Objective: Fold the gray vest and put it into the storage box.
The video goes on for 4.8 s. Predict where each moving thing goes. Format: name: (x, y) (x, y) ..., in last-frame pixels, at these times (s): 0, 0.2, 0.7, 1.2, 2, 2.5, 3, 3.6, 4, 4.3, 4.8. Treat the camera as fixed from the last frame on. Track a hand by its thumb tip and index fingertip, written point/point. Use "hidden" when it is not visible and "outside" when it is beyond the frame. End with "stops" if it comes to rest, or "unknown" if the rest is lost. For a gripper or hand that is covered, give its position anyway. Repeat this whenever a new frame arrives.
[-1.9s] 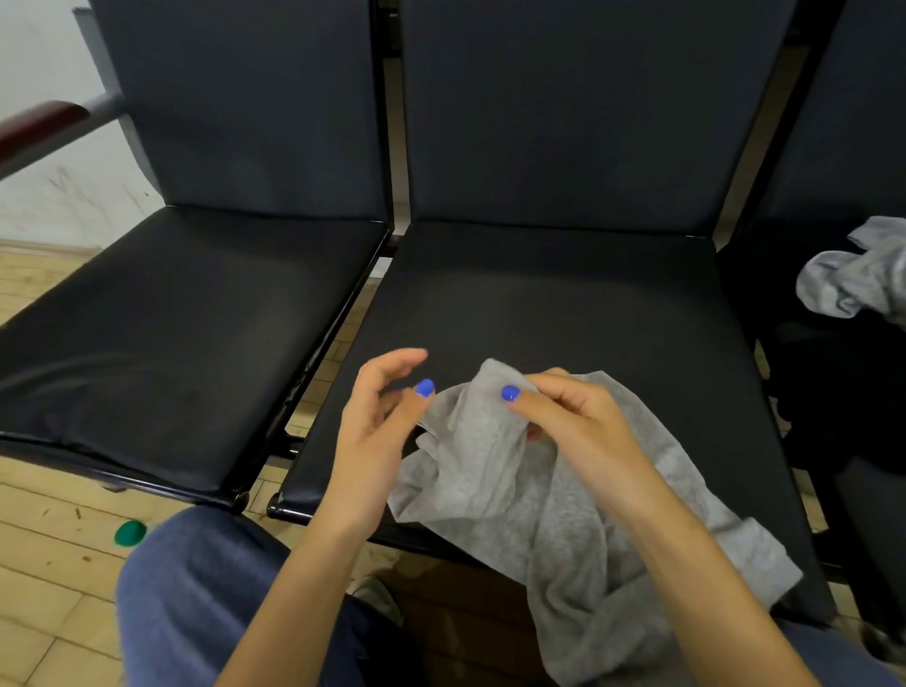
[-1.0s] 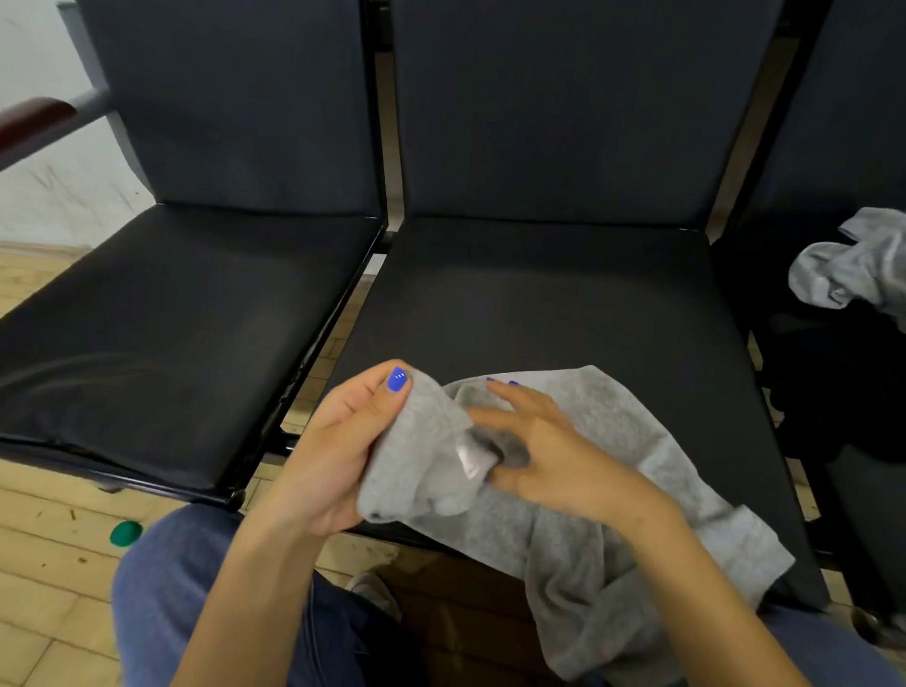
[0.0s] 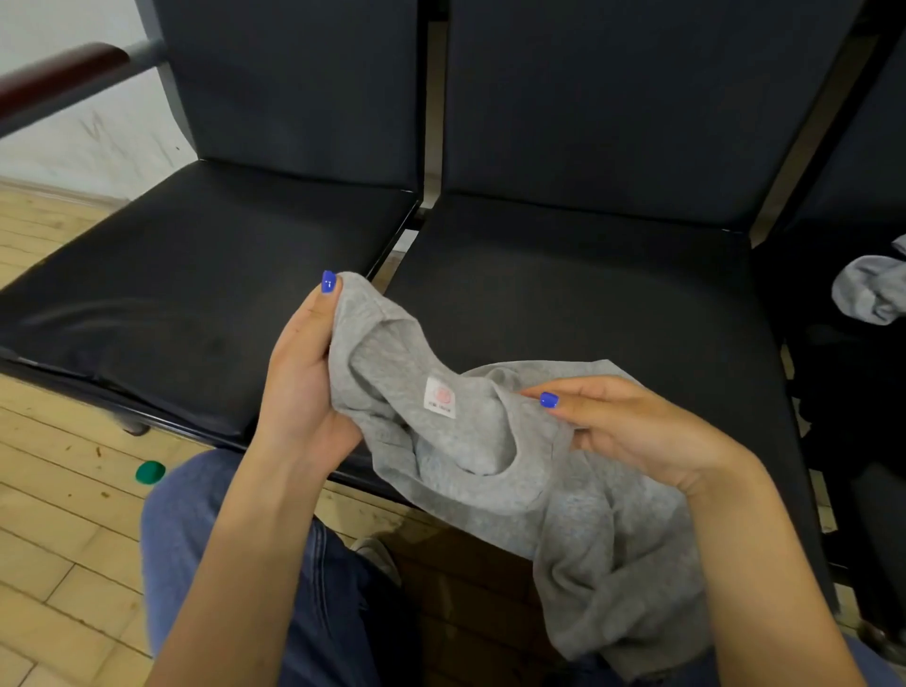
gray vest: (552, 489) (541, 492) (558, 515) (422, 589) (389, 471) (473, 361) (530, 319) (540, 357) (539, 399) (541, 400) (551, 413)
left hand: (341, 285)/(368, 306) (336, 281)/(368, 298) (458, 386)/(457, 404) (311, 498)/(305, 502) (169, 136)/(204, 157) (386, 59)/(399, 70) (483, 132)/(489, 132) (522, 200)/(523, 179) (503, 238)/(507, 241) (477, 329)/(465, 322) (451, 358)/(442, 332)
right hand: (543, 404)/(508, 403) (529, 406)/(521, 418) (531, 416)/(535, 424) (478, 498)/(475, 515) (729, 219)/(652, 233) (771, 155)/(747, 174) (683, 175)/(682, 175) (644, 198)/(658, 186) (586, 258)/(605, 249) (581, 362)/(601, 324) (664, 452)/(687, 462)

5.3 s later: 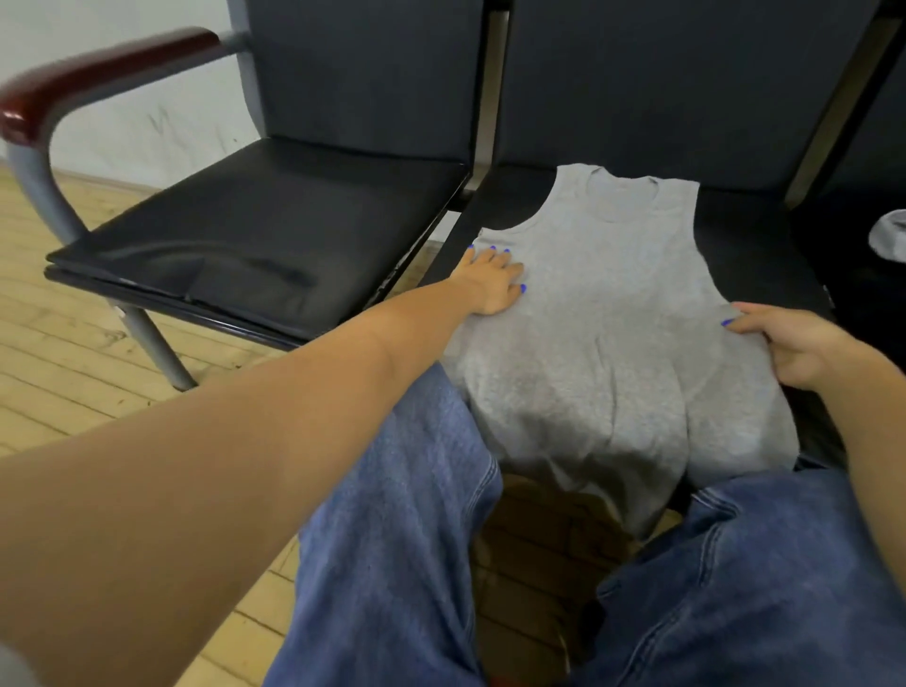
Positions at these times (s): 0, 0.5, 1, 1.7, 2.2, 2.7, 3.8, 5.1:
gray vest: (616, 333) (606, 332) (593, 335) (603, 347) (600, 356) (589, 356) (586, 353) (593, 276)
left hand: (517, 285)/(514, 264) (513, 280)/(515, 262) (485, 267)/(462, 250) (465, 273)/(475, 253) (528, 312)/(504, 286) (493, 318)/(495, 296) (517, 268)/(503, 243) (565, 124)/(558, 130)
right hand: (719, 330)/(719, 307) (708, 313)/(707, 282) (682, 302)/(679, 310) (743, 325)/(755, 298) (715, 358)/(748, 351) (776, 379)/(816, 394) (676, 317)/(699, 287) (687, 163)/(693, 165)

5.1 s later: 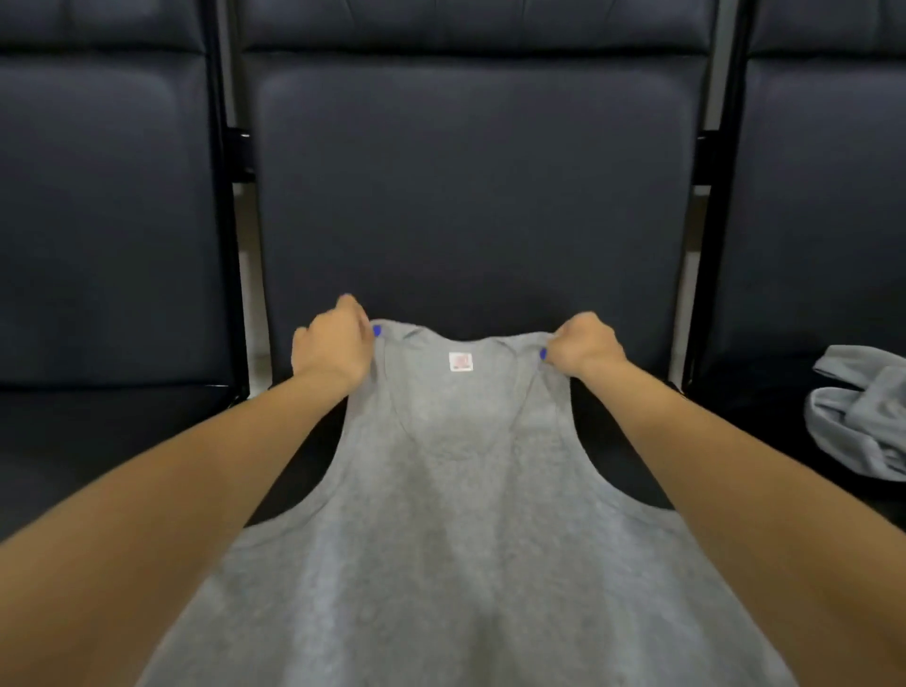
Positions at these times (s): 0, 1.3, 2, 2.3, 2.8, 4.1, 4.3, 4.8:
gray vest: (467, 545) outside outside outside outside outside outside outside

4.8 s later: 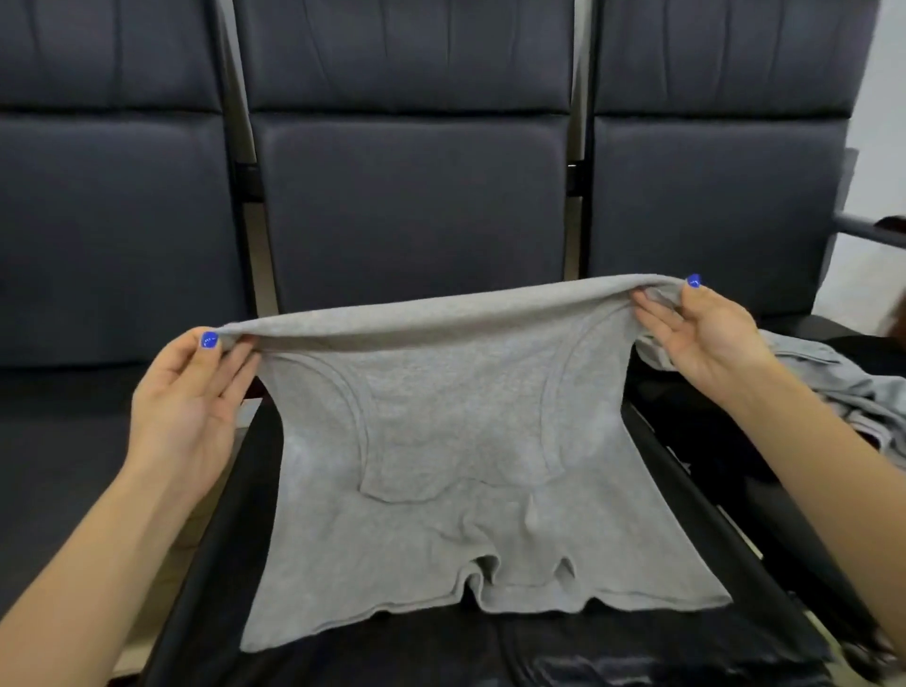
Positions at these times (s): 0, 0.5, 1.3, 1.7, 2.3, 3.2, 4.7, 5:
gray vest: (467, 446) (478, 497) (480, 512) (488, 518) (488, 516) (541, 509) (419, 527) (433, 544)
left hand: (219, 337)/(230, 331) (290, 499)/(302, 495) (267, 520)/(290, 516) (270, 520)/(283, 509) (275, 518)/(305, 490) (366, 546)/(376, 477) (347, 498)/(323, 514) (389, 555)/(338, 582)
right hand: (673, 284)/(660, 283) (658, 443)/(656, 461) (667, 437)/(668, 453) (729, 470)/(705, 459) (679, 478)/(713, 503) (717, 466)/(724, 457) (331, 590)/(328, 564) (477, 526)/(507, 526)

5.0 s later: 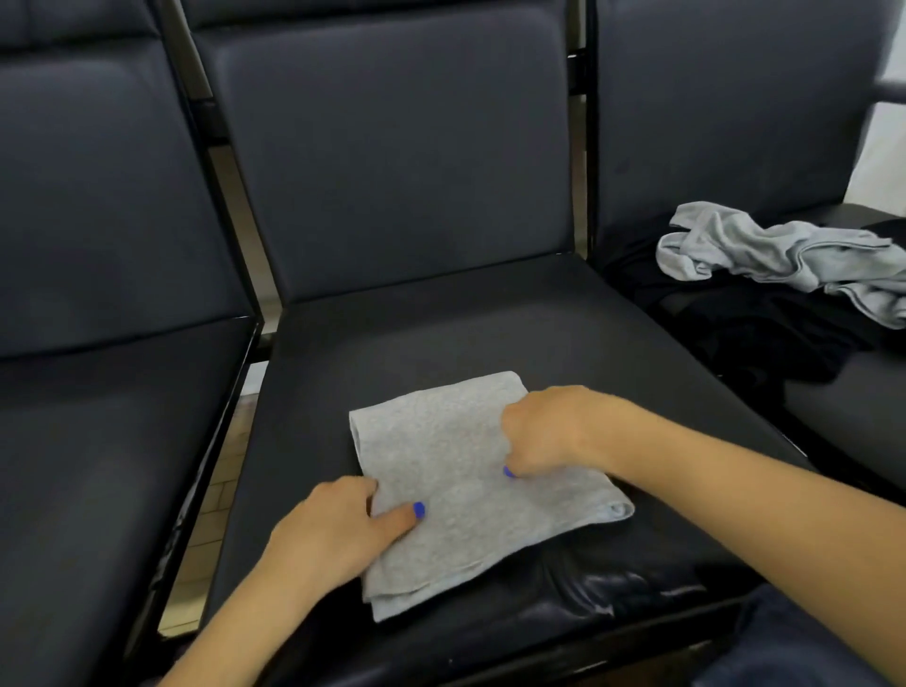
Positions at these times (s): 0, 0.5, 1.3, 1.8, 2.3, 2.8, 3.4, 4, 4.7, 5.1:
gray vest: (467, 482) (490, 475) (811, 268) outside hidden outside outside outside outside outside
left hand: (424, 496)/(375, 527) (407, 486)/(367, 414) (820, 195)/(763, 117) outside outside outside outside outside outside (823, 404)/(890, 410)
right hand: (510, 459)/(542, 455) (556, 488)/(567, 485) outside/(648, 369) outside unknown

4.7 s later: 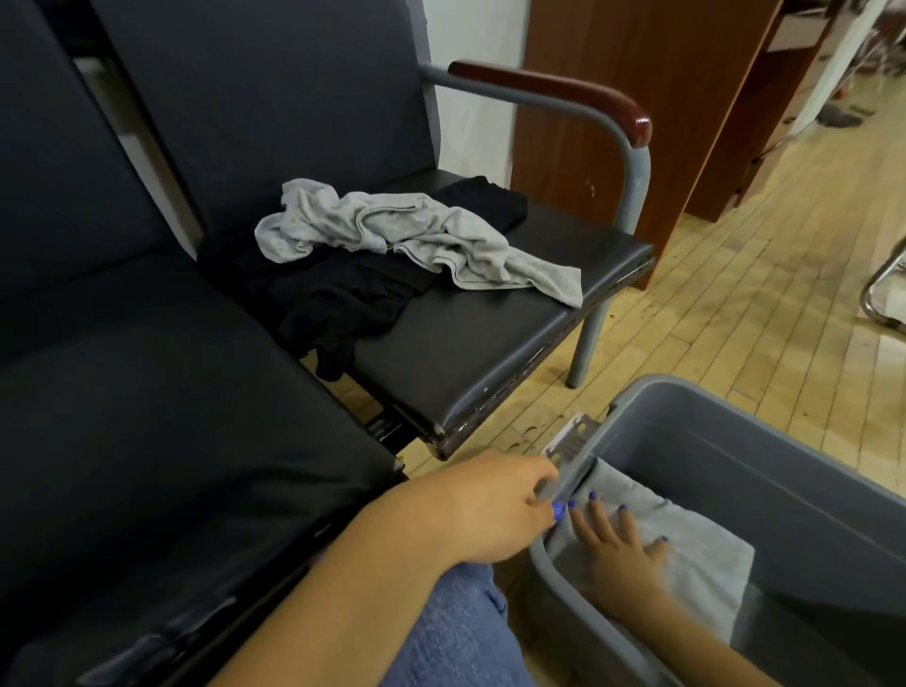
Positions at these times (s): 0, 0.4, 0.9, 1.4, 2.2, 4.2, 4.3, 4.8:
gray vest: (411, 231) (411, 231) (411, 231) (411, 231) (411, 231) outside outside outside
black garment: (347, 300) (347, 300) (347, 300) (314, 290) (139, 312) stops
left hand: (559, 494)/(567, 472) (274, 377)/(296, 371) (38, 592)/(106, 576) (24, 564)/(102, 507) (39, 558)/(98, 511) outside outside outside
right hand: (558, 580)/(569, 499) (525, 440)/(544, 452) (301, 331)/(296, 269) (361, 285)/(379, 302) (314, 274)/(310, 240) outside (46, 445)/(102, 452) (16, 551)/(32, 561)

